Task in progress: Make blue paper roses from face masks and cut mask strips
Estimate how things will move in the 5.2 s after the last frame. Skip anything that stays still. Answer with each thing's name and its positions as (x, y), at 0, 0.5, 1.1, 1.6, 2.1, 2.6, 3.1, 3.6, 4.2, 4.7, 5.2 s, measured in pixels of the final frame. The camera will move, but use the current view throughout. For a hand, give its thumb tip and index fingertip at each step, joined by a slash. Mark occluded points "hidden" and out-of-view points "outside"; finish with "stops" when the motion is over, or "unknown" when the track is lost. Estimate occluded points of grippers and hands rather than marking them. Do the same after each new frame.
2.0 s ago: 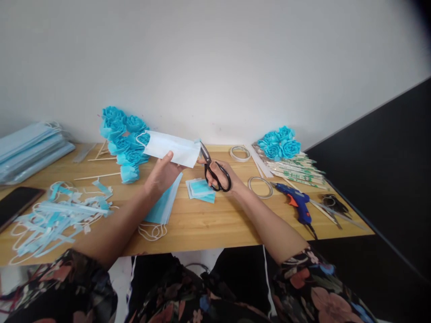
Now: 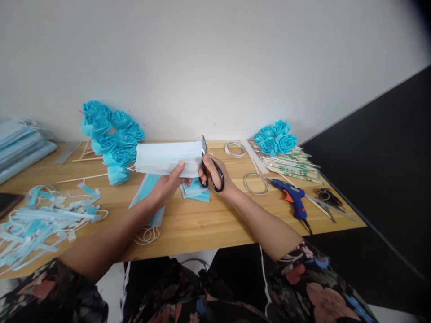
black-handled scissors: (209, 168) (210, 168) (203, 170) (198, 176) stops
pale blue face mask: (168, 159) (169, 159) (162, 154) (145, 141) (154, 144) stops
left hand: (186, 161)/(193, 171) (185, 161)/(192, 169) (171, 152)/(173, 145) (164, 148)/(153, 133) (173, 155)/(171, 147) (174, 156)/(170, 146) (174, 156)/(171, 147) (174, 156)/(172, 147) (173, 156)/(171, 146) (173, 154)/(172, 147) (176, 158)/(173, 139)
right hand: (204, 153)/(202, 171) (204, 152)/(204, 172) (196, 160)/(192, 170) (188, 170)/(182, 174) (189, 170)/(182, 174) (187, 172)/(182, 173) (187, 172)/(183, 176) (186, 172)/(189, 183) (186, 173)/(186, 179) stops

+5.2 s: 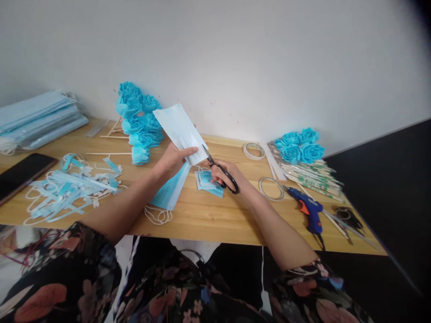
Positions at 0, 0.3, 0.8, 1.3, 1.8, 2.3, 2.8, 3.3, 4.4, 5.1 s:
black-handled scissors: (218, 170) (219, 171) (219, 171) (219, 171) (221, 170) (243, 158) (241, 159) (237, 163) (229, 162) (229, 164)
pale blue face mask: (181, 134) (186, 136) (186, 136) (187, 137) (186, 135) (230, 132) (232, 134) (222, 137) (197, 126) (200, 132)
mask edge strip with ear loop: hidden (204, 173) (204, 173) (204, 173) (204, 173) (201, 170) (181, 143) hidden hidden hidden
left hand: (200, 148)/(197, 130) (203, 153)/(201, 137) (204, 153)/(201, 143) (204, 152)/(201, 134) (203, 148)/(202, 141) (196, 167)/(197, 164) (170, 136)/(173, 137) (83, 142)/(87, 134) (210, 133)/(206, 129) (213, 137)/(208, 135)
right hand: (206, 166)/(202, 169) (207, 165)/(208, 174) (208, 164)/(215, 177) (208, 164)/(214, 176) (211, 162)/(218, 176) (247, 142)/(230, 154) (247, 143)/(228, 151) (239, 147)/(224, 155) (227, 155)/(221, 170) (216, 159)/(216, 156)

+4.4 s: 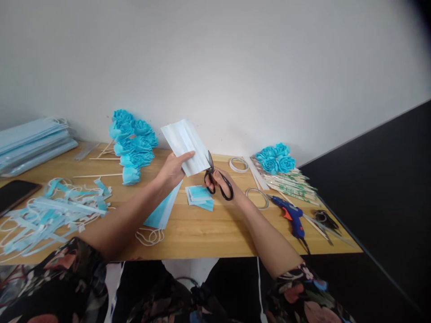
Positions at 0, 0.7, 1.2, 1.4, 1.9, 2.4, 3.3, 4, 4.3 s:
pale blue face mask: (186, 146) (189, 151) (195, 150) (192, 150) stops
left hand: (198, 151)/(194, 148) (200, 155)/(197, 153) (205, 154)/(201, 155) (203, 154)/(199, 155) (204, 157)/(201, 156) stops
right hand: (213, 170)/(209, 184) (204, 174)/(205, 171) (206, 173)/(208, 167) (206, 170)/(207, 167) (209, 169)/(207, 169) (209, 170)/(205, 168) (208, 170)/(211, 181) stops

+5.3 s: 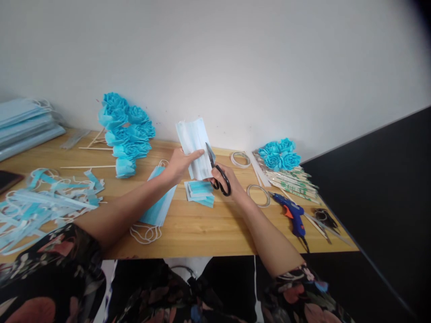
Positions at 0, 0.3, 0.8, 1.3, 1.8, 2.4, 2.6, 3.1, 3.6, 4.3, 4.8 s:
right hand: (210, 167)/(213, 178) (209, 166)/(214, 178) (210, 167)/(215, 178) (209, 166)/(214, 178) (209, 166)/(215, 178) (210, 167)/(215, 179) (211, 168)/(207, 169) (210, 167)/(216, 178) stops

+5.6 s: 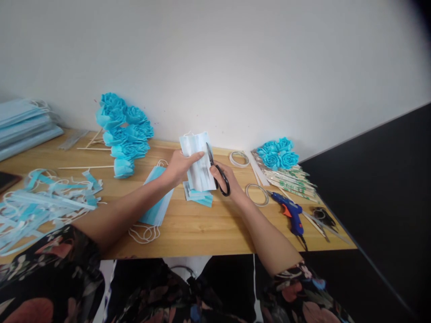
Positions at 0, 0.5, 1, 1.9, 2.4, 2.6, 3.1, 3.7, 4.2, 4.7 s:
pale blue face mask: (198, 161) (198, 161) (198, 162) (198, 167) (198, 167) (198, 167) (197, 167) (198, 171) stops

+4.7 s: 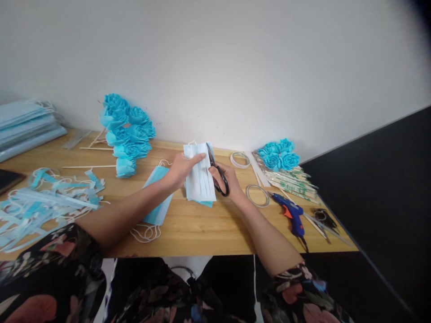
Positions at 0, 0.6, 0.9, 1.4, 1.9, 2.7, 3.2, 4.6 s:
black-handled scissors: (216, 170) (217, 169) (220, 168) (220, 170) (238, 160) (230, 165) (226, 166) (217, 172)
pale blue face mask: (199, 171) (195, 168) (197, 166) (185, 151) (196, 162) (197, 168) (199, 155) (192, 151)
left hand: (208, 154)/(203, 156) (202, 146)/(198, 151) (205, 152)/(203, 152) (195, 139)/(191, 143) (204, 153)/(196, 157) (208, 155)/(202, 163) (200, 140)/(199, 148) (184, 132)/(192, 143)
right hand: (209, 166)/(216, 178) (209, 165)/(204, 166) (212, 164)/(210, 170) (214, 167)/(203, 162) (230, 153)/(228, 146) (218, 161)/(218, 152) (216, 160)/(217, 151) (205, 173)/(203, 154)

